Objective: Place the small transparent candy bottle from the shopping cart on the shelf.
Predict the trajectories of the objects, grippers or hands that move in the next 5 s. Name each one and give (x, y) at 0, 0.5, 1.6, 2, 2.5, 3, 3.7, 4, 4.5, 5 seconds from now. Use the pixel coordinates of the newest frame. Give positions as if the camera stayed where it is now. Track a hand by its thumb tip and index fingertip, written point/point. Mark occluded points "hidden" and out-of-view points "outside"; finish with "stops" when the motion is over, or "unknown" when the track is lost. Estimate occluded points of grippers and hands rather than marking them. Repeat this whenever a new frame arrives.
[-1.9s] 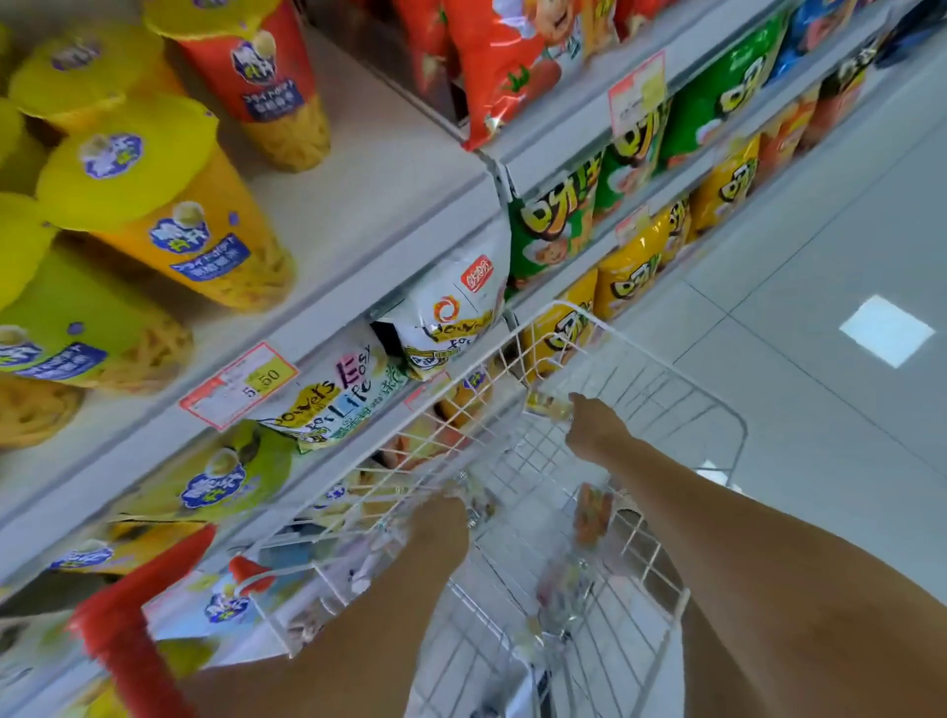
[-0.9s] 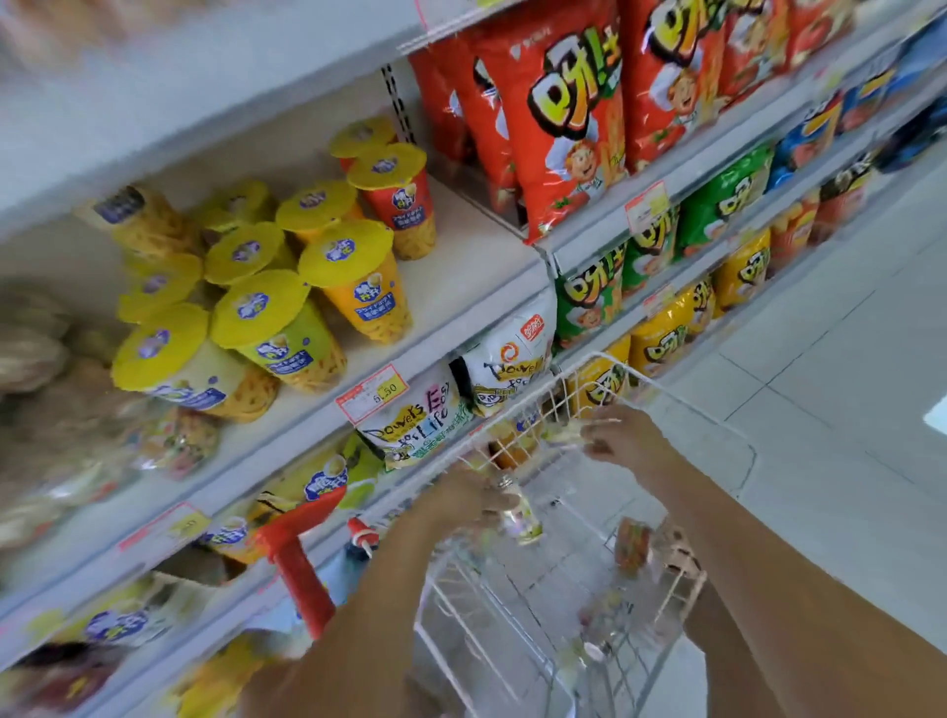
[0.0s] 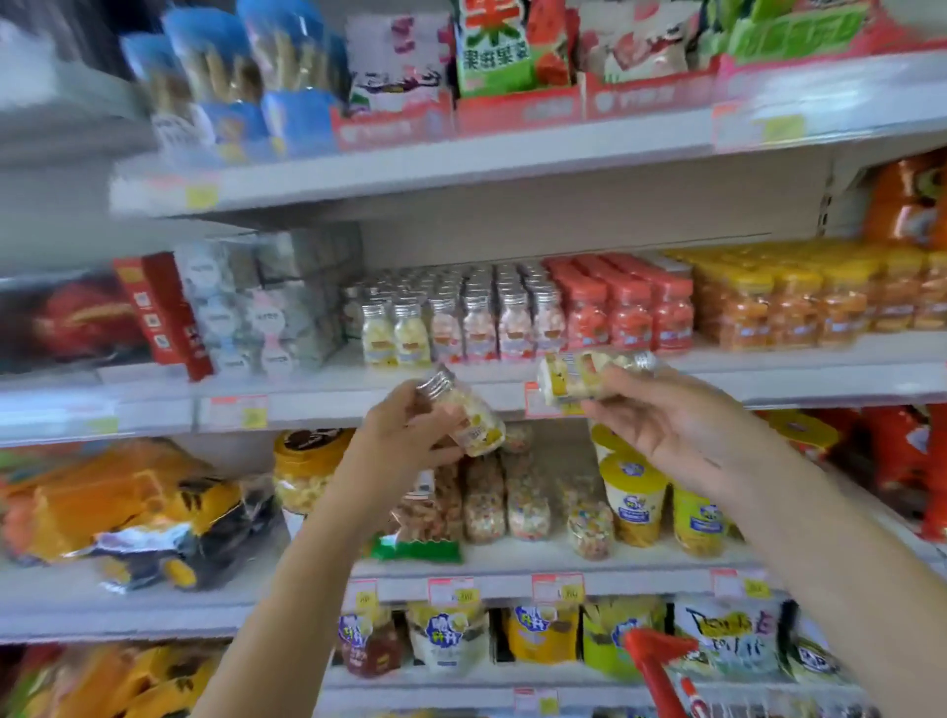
small clear bottle of yellow candy: (465, 413) (325, 280) (410, 247) (411, 246) (410, 242) (419, 266) (417, 255) (414, 250) stops
small clear bottle of yellow candy: (589, 376) (414, 263) (435, 246) (436, 244) (432, 240) (450, 246) (441, 256) (441, 248) stops
left hand: (456, 399)/(458, 402) (330, 274)/(329, 268) (419, 237)/(409, 230) (418, 255)/(402, 258) (404, 256)/(392, 268) (423, 268)/(404, 258) (433, 247)/(424, 248) (417, 218)/(410, 255) (417, 245)/(406, 256) (413, 251)/(401, 259)
right hand: (604, 375)/(590, 363) (414, 272)/(398, 226) (439, 234)/(443, 235) (434, 257)/(446, 247) (449, 241)/(449, 245) (469, 249)/(479, 259) (438, 254)/(446, 254) (438, 221)/(443, 236) (426, 254)/(443, 241) (428, 260)/(450, 248)

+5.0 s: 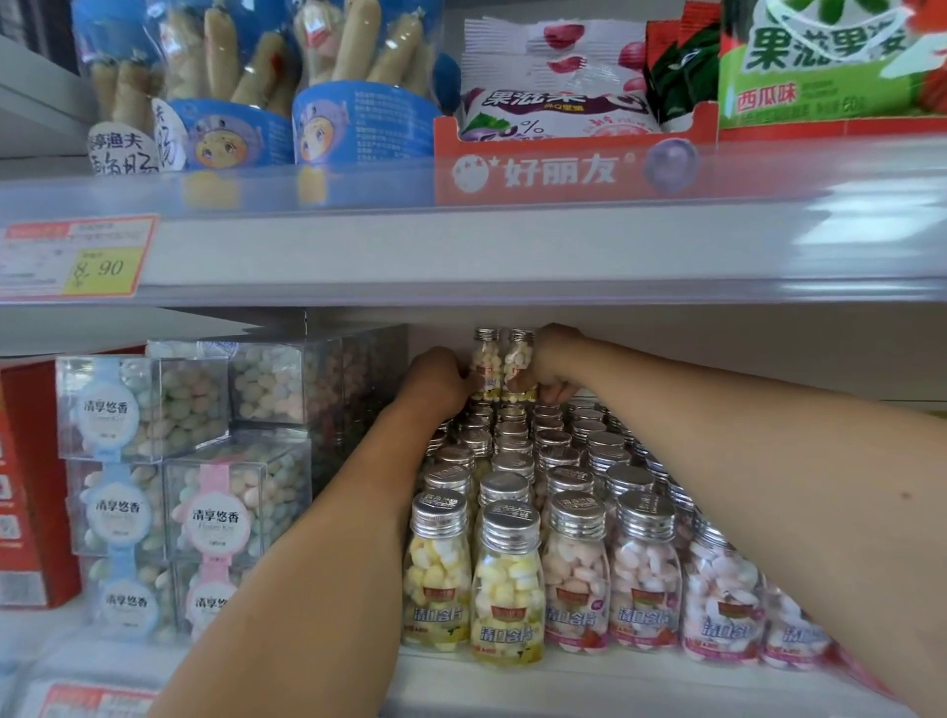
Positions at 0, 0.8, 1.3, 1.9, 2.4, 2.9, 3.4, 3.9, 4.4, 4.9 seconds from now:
left hand: (483, 375)/(461, 383) (484, 382)/(457, 395) (473, 377)/(447, 380) (497, 505)/(502, 560) unknown
right hand: (505, 391)/(533, 374) (507, 393)/(537, 383) (528, 386)/(546, 394) (629, 482)/(724, 579) unknown

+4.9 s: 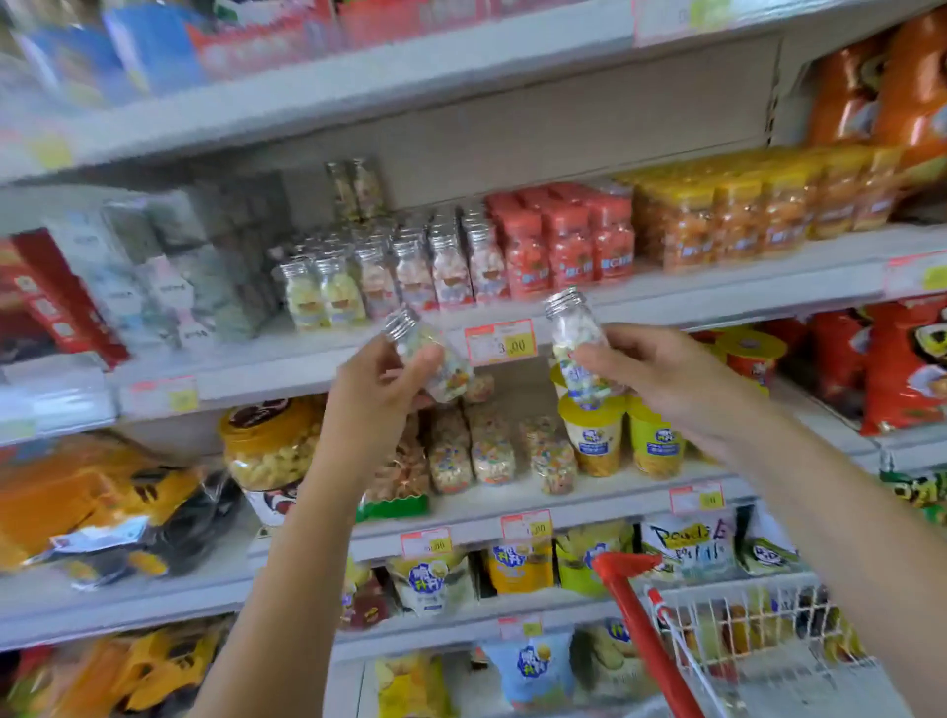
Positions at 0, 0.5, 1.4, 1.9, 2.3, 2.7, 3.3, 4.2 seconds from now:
small clear bottle of multicolored candy: (429, 357) (202, 232) (250, 271) (263, 282) (260, 270) (257, 259) (253, 264) (246, 263)
small clear bottle of multicolored candy: (580, 349) (280, 203) (293, 265) (301, 283) (294, 263) (295, 260) (277, 264) (277, 264)
left hand: (443, 342)/(426, 368) (230, 244)/(200, 210) (256, 263)/(246, 236) (254, 245)/(266, 234) (248, 261)/(263, 263) (274, 279)/(279, 285) (261, 283)/(267, 287) (317, 318)/(304, 313)
right hand: (574, 351)/(557, 353) (248, 198)/(279, 166) (278, 256)/(299, 244) (277, 274)/(298, 250) (298, 249)/(311, 242) (294, 261)/(298, 246) (287, 209)/(305, 216) (324, 308)/(308, 249)

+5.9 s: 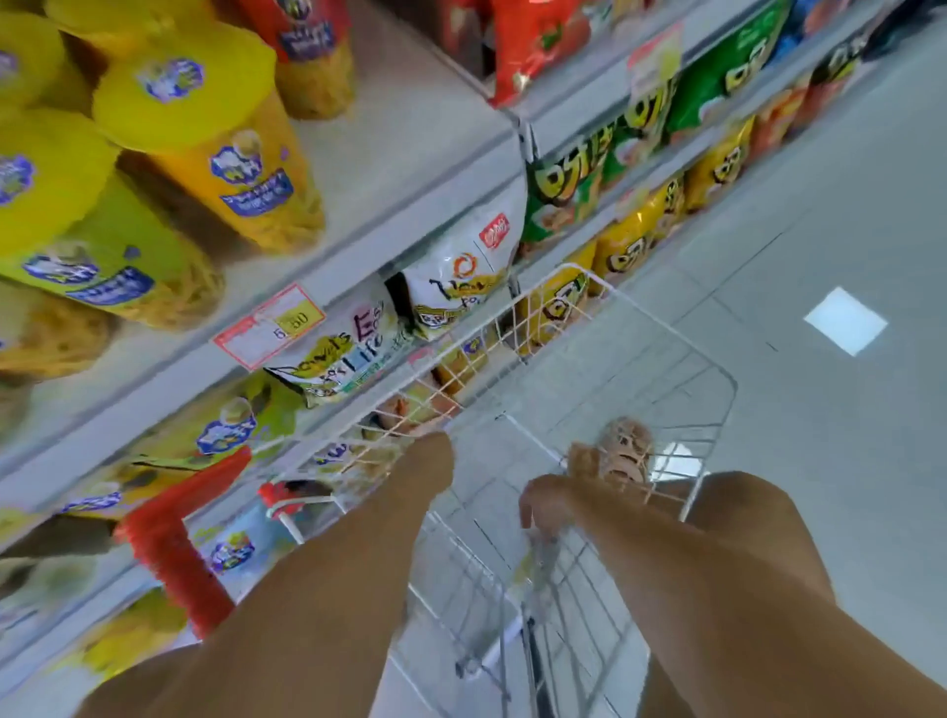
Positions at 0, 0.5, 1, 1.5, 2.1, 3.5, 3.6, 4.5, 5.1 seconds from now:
small clear bottle of yellow candy: hidden (449, 492) (441, 489) (434, 475) hidden hidden hidden hidden hidden
small clear bottle of yellow candy: (525, 574) (527, 562) (531, 584) (528, 520) hidden hidden hidden hidden hidden
left hand: (440, 455)/(438, 452) (448, 473)/(446, 462) (445, 470)/(443, 467) (449, 448)/(450, 439) unknown
right hand: (547, 538)/(538, 529) (558, 560)/(543, 526) (554, 564)/(548, 543) (523, 492)/(555, 496) unknown

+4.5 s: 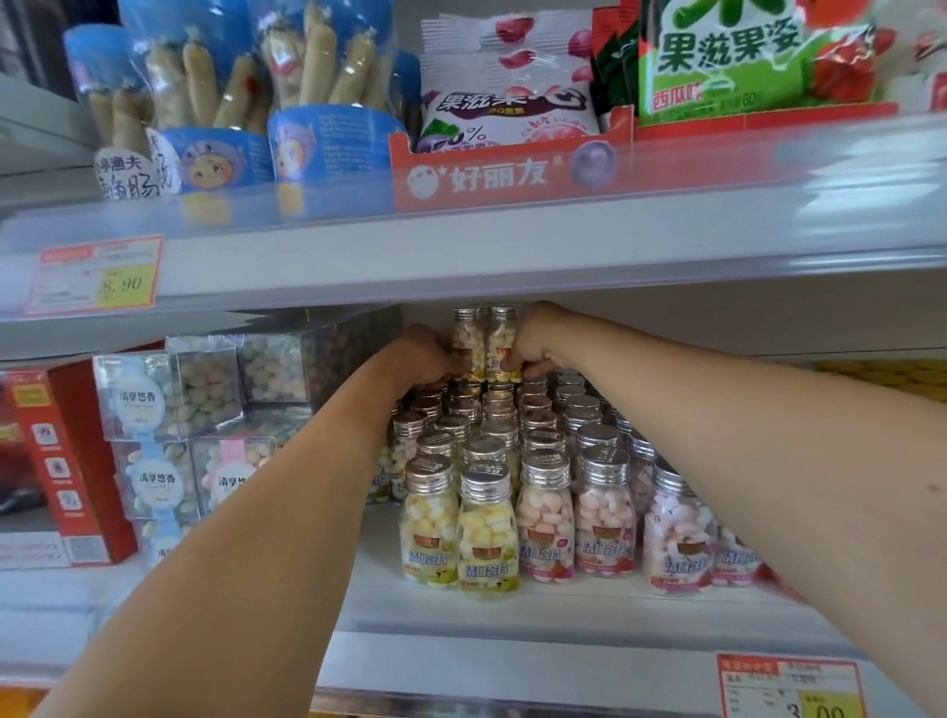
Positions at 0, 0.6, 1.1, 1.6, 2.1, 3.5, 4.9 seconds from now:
left hand: (475, 364)/(456, 364) (472, 368)/(448, 374) (470, 374)/(443, 373) (454, 363)/(442, 377) (579, 493)/(540, 560) unknown
right hand: (501, 366)/(514, 335) (517, 363)/(516, 332) (500, 366)/(514, 338) (515, 351)/(523, 338) (665, 506)/(773, 555) unknown

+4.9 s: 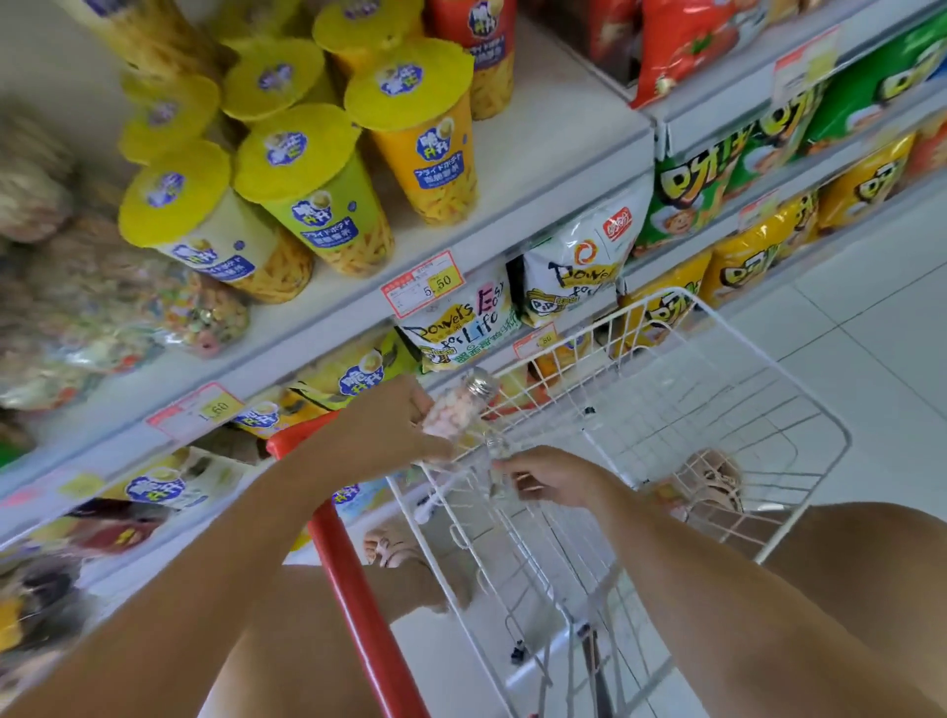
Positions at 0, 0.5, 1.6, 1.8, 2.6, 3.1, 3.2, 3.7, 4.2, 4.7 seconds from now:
small clear bottle of pink candy: (457, 407) (29, 434) hidden hidden hidden hidden hidden hidden hidden hidden
small clear bottle of pastel candy: (500, 466) (405, 345) hidden hidden hidden hidden hidden hidden hidden outside
left hand: (462, 451)/(424, 423) (188, 529)/(207, 455) unknown
right hand: (491, 468)/(500, 478) (377, 301)/(353, 324) unknown

